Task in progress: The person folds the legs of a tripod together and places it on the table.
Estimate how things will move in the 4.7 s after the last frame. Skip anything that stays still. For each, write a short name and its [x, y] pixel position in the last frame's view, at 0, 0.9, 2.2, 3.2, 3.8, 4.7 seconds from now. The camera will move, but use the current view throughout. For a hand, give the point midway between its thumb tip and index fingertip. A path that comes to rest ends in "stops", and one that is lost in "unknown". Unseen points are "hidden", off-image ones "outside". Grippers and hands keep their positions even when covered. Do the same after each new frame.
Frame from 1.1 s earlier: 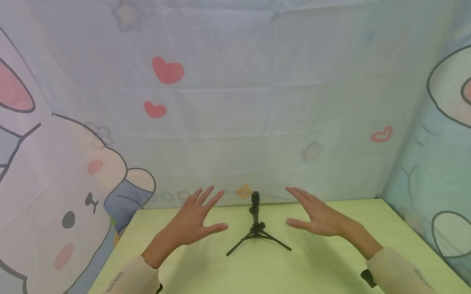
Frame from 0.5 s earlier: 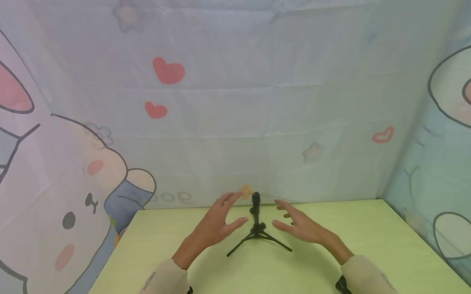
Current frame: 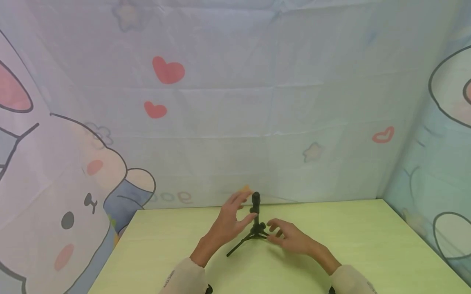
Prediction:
right hand: [263, 226] [268, 233] [268, 232] [270, 233] [269, 230] [266, 235]

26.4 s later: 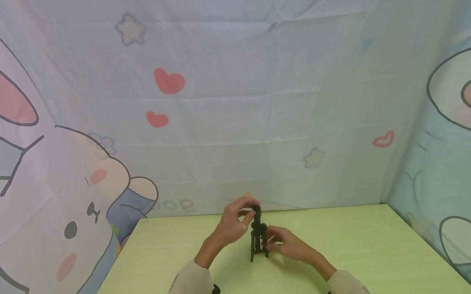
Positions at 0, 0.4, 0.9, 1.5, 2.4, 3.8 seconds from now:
black mini tripod: [258, 232] [258, 232] [258, 231] [256, 229] [255, 229] [258, 243]
left hand: [255, 205] [258, 207] [259, 208] [250, 206] [234, 222] [236, 241]
right hand: [260, 237] [255, 240] [253, 240] [255, 237] [272, 228] [274, 236]

